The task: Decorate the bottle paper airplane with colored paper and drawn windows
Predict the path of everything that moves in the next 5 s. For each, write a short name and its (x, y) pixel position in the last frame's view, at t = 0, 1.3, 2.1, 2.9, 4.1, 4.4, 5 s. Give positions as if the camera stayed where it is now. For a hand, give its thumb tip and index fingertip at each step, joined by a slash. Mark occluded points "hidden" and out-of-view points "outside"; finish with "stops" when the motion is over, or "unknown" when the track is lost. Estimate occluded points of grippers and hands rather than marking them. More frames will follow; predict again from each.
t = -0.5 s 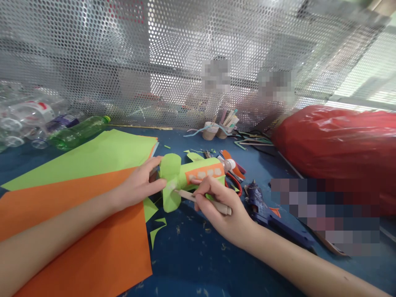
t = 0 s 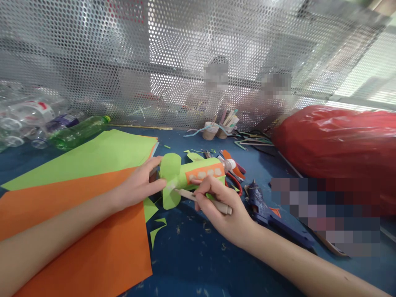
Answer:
right hand: (198, 194)/(202, 204) (195, 197)/(198, 205) (196, 196)/(198, 205) (201, 188)/(206, 198) (200, 190)/(201, 198) stops

